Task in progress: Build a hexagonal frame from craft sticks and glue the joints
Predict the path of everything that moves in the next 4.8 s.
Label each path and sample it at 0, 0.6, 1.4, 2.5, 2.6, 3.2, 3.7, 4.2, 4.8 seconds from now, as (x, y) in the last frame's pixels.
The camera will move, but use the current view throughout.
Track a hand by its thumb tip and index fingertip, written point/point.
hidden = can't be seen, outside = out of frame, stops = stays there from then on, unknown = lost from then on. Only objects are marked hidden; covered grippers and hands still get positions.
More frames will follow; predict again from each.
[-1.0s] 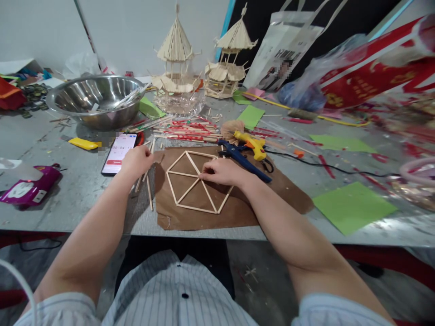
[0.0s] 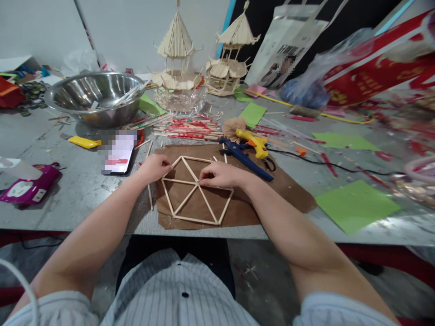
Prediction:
yellow hot glue gun: (254, 140) (254, 140) (254, 140) (253, 138) (251, 138) (258, 124) (207, 151) (193, 165) (190, 166)
wooden craft stick: (172, 167) (173, 167) (173, 166) (172, 165) (172, 165) (168, 161) stops
right hand: (200, 184)/(201, 185) (200, 185)/(201, 185) (205, 168)/(206, 171) (248, 141)/(258, 144) (246, 144)/(254, 146) (245, 140)/(251, 134) (208, 163)/(206, 163) (194, 175)/(191, 171) (191, 176)/(188, 171)

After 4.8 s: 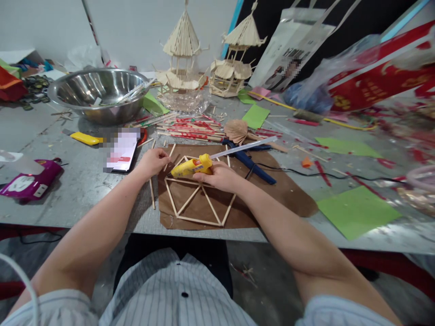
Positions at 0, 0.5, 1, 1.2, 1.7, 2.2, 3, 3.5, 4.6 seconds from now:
yellow hot glue gun: (194, 166) (194, 166) (195, 165) (195, 165) (193, 166) (196, 163) (199, 159) (201, 157) (205, 153)
right hand: (194, 176)/(191, 170) (194, 175)/(192, 170) (195, 174)/(196, 173) (195, 174)/(198, 174) (193, 176)/(191, 172) (196, 172)/(198, 172) (198, 169)/(201, 170) (199, 167)/(202, 168) (202, 163)/(206, 166)

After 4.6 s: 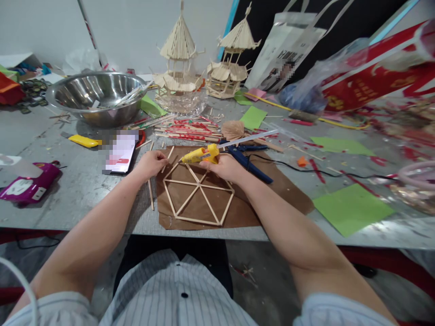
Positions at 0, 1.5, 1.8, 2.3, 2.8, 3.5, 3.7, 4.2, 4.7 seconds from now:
yellow hot glue gun: (203, 154) (204, 154) (204, 155) (202, 157) (225, 136) (253, 135) (252, 137) stops
wooden craft stick: (168, 159) (168, 159) (168, 159) (168, 161) (169, 161) (171, 162) (172, 162) (174, 165) (175, 166)
right hand: (200, 164)/(204, 166) (201, 164)/(202, 160) (201, 164)/(201, 159) (199, 166)/(205, 159) (219, 144)/(220, 146) (251, 137)/(249, 143) (249, 138)/(253, 147) (231, 141)/(230, 141) (198, 165)/(196, 165)

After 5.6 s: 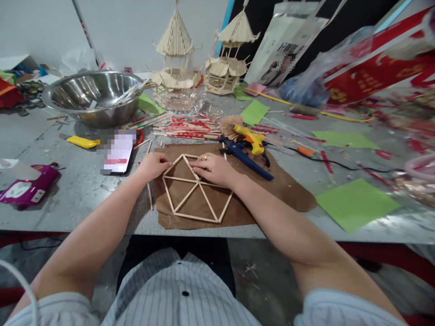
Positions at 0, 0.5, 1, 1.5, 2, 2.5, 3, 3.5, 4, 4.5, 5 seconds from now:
hexagonal craft-stick frame: (198, 182) (198, 182) (198, 182) (198, 182) (198, 182) (198, 182) (198, 182) (200, 182) (200, 173) stops
left hand: (172, 164)/(168, 167) (173, 166)/(169, 168) (173, 166)/(168, 167) (173, 165)/(169, 167) (173, 165)/(169, 167) (173, 165)/(168, 167) (173, 165)/(168, 168) (172, 160)/(168, 168) (153, 149)/(153, 148) (145, 148)/(140, 148) (153, 159)/(147, 159)
right hand: (194, 169)/(188, 166) (193, 171)/(187, 168) (193, 172)/(187, 168) (193, 171)/(186, 168) (193, 171)/(187, 168) (193, 172)/(187, 168) (193, 171)/(187, 167) (207, 159)/(204, 157) (217, 148)/(211, 145) (210, 154)/(208, 154) (203, 181)/(205, 175)

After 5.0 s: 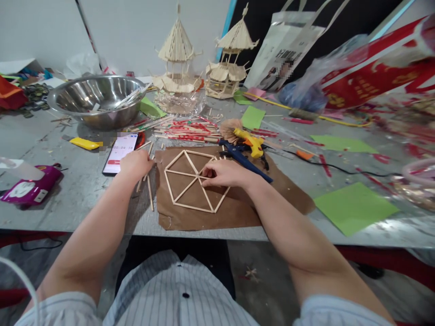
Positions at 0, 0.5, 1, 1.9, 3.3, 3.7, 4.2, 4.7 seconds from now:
wooden craft stick: (150, 193) (150, 193) (150, 193) (144, 197) (185, 165) (185, 174) (184, 180) (185, 180)
left hand: (154, 161)/(148, 161) (150, 164)/(150, 162) (148, 164)/(148, 158) (151, 182)/(163, 162) (178, 160)/(172, 160) (178, 172)/(175, 175) (181, 179)/(177, 183) (181, 183)/(177, 185)
right hand: (203, 183)/(205, 178) (211, 174)/(201, 174) (210, 173)/(206, 177) (207, 169)/(202, 171) (198, 173)/(196, 172) (200, 171)/(199, 173) (198, 173)/(197, 175) (198, 173)/(194, 174)

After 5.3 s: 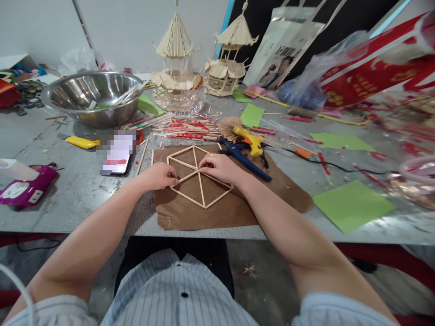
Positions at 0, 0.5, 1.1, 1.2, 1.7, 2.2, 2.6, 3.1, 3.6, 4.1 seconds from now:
yellow hot glue gun: (250, 139) (250, 139) (250, 139) (250, 139) (250, 139) (249, 136) (265, 122) (258, 123) (201, 167) (197, 169)
wooden craft stick: (184, 178) (184, 178) (184, 178) (184, 178) (184, 178) (186, 174) (180, 157) (176, 154) stops
left hand: (179, 182)/(174, 184) (178, 182)/(174, 184) (177, 182)/(175, 184) (177, 183)/(175, 184) (178, 182)/(173, 184) (178, 179)/(175, 182) (176, 165)/(173, 169) (174, 162)/(170, 167) stops
right hand: (199, 170)/(199, 171) (199, 170)/(199, 170) (199, 170)/(199, 171) (199, 170)/(199, 171) (202, 164)/(202, 165) (248, 141)/(255, 144) (250, 137)/(254, 133) (241, 135)/(243, 133) (203, 177)/(202, 175) (197, 179)/(196, 177)

